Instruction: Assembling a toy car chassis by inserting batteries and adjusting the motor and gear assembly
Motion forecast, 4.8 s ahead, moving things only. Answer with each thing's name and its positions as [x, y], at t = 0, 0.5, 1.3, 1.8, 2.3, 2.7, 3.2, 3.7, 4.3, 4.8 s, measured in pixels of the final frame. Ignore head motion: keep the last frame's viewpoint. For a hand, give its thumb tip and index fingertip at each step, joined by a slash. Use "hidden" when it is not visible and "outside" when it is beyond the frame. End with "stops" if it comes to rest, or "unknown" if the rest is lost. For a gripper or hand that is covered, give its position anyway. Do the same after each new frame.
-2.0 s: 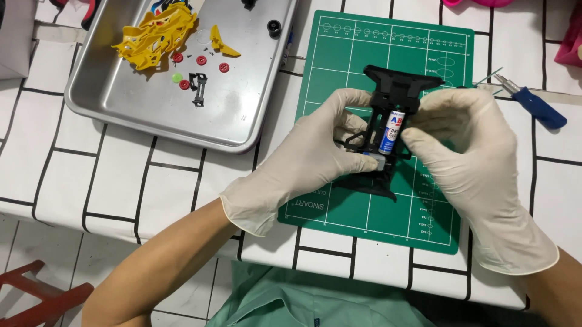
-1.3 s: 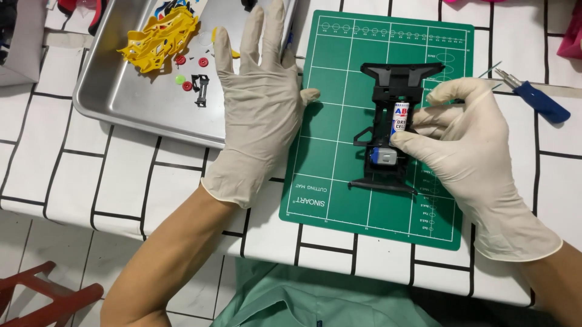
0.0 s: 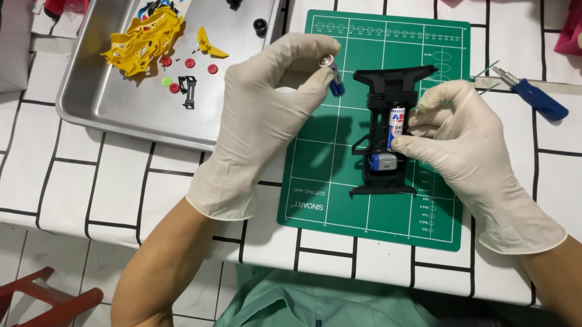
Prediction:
black toy car chassis: [387, 131] [392, 122] [393, 131] [392, 131] [385, 133] [386, 135] [386, 131] [393, 144] stops
blue and white AA battery: [396, 127] [399, 124] [400, 126] [399, 126] [393, 128] [395, 130] [394, 127] [400, 144] stops
blue and white AA battery: [332, 75] [356, 97] [388, 125] [386, 125] [380, 128] [381, 129] [379, 127] [386, 142] stops
left hand: [334, 70]/[337, 49] [384, 142]/[381, 140] [389, 157]/[393, 137] [384, 150]/[370, 112] [380, 144]/[369, 105] [393, 146]/[384, 131] [396, 138]/[389, 128] [405, 155]/[396, 148] stops
right hand: [395, 146]/[426, 109] [396, 146]/[428, 111] [397, 145]/[428, 114] [396, 142]/[424, 122] [389, 145]/[415, 128] [390, 147]/[417, 130] [390, 153]/[426, 128] [426, 118]/[425, 97] [426, 124]/[433, 113] [424, 125]/[428, 116]

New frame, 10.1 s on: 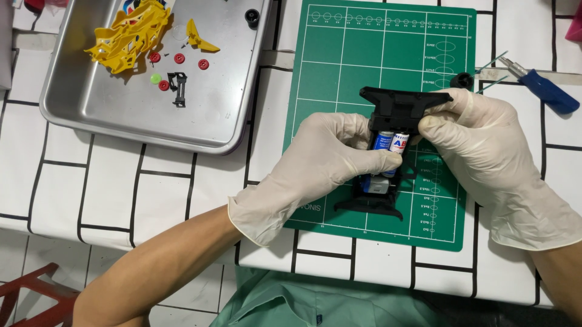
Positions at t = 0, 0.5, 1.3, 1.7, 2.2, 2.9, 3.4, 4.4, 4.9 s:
black toy car chassis: [387, 150] [388, 151] [390, 153] [386, 139] [383, 138] [383, 142] [388, 135] [389, 148] [388, 161]
blue and white AA battery: [397, 149] [398, 150] [401, 151] [396, 133] [392, 131] [395, 133] [432, 130] hidden hidden
blue and white AA battery: [382, 147] [383, 148] [385, 150] [380, 133] [378, 133] [380, 136] [382, 134] [385, 142] [388, 135]
left hand: [401, 162]/[395, 149] [401, 162]/[397, 147] [403, 165]/[399, 150] [395, 152]/[390, 135] [395, 148]/[383, 136] [396, 151]/[389, 135] [387, 129]/[391, 128] [380, 138]/[371, 94] [382, 142]/[369, 101]
right hand: [424, 125]/[420, 107] [425, 127]/[420, 103] [428, 127]/[425, 108] [429, 102]/[440, 87] [392, 141]/[399, 106] [401, 141]/[399, 111] [441, 116]/[440, 100] [385, 144]/[384, 125] [439, 142]/[386, 135]

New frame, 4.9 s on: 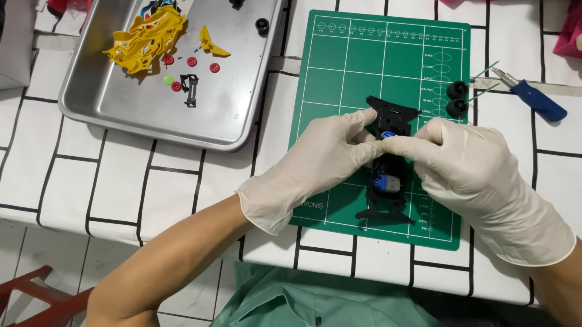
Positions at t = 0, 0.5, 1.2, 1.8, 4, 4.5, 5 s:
blue and white AA battery: hidden [457, 146] [444, 150] [434, 154] [244, 105] stops
blue and white AA battery: [388, 138] [402, 140] [398, 134] [409, 157] [233, 104] stops
black wheel with axle: [457, 108] [457, 108] [457, 108] [457, 108] [457, 108] [457, 108] [457, 122]
black toy wheel: [262, 26] [262, 26] [262, 26] [262, 26] [262, 26] [262, 26] [251, 14]
left hand: [383, 143]/[371, 106] [383, 147]/[362, 127] [399, 160]/[400, 94] [411, 179]/[414, 150] [190, 67]/[211, 66] [247, 38]/[252, 5] [243, 21]/[255, 12]
right hand: [437, 145]/[387, 138] [420, 136]/[413, 124] [434, 147]/[401, 107] [406, 177]/[433, 137] unknown

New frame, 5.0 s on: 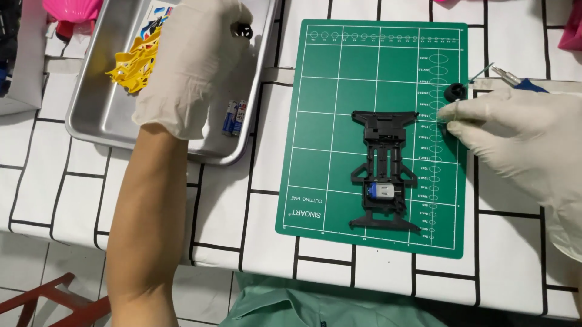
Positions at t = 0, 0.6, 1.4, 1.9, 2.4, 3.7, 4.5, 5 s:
black wheel with axle: [452, 126] hidden hidden hidden [424, 134] [423, 132] [421, 136] [418, 137]
black toy wheel: [242, 30] [340, 127] hidden hidden [360, 132] [360, 128] hidden hidden
left hand: [234, 38]/[246, 28] [340, 142]/[346, 121] [356, 147]/[363, 122] [358, 144]/[364, 124] [362, 144]/[370, 125] [369, 144]/[374, 115] [368, 141]/[378, 120] [367, 139]/[379, 123]
right hand: [455, 120]/[442, 118] [440, 141]/[430, 131] [433, 132]/[420, 131] [426, 153]/[411, 128] [416, 153]/[419, 117] [420, 138]/[424, 120] [421, 136]/[422, 121] [416, 136]/[420, 124]

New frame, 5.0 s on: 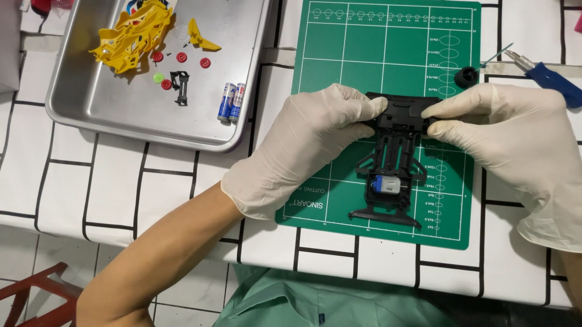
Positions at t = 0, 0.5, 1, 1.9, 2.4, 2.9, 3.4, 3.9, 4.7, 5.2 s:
black tire ring: hidden hidden hidden hidden hidden hidden hidden [236, 11] [250, 23] [250, 23]
black toy wheel: outside outside outside outside hidden hidden hidden [231, 1] [226, 32] [215, 88]
left hand: [373, 127]/[387, 110] [367, 131]/[386, 108] [374, 125]/[386, 116] [368, 118]/[375, 105] [266, 14]/[259, 15] [217, 5]/[200, 14] [234, 43]/[225, 45] [224, 77]/[219, 76] [226, 48]/[229, 41] [207, 91]/[220, 57]
right hand: [425, 125]/[429, 112] [428, 126]/[429, 116] [430, 130]/[428, 122] [429, 122]/[428, 107] [518, 60]/[538, 37] [487, 63]/[488, 43] [477, 67]/[473, 62] [471, 72]/[476, 72] [472, 81]/[457, 71] [455, 96]/[441, 89]

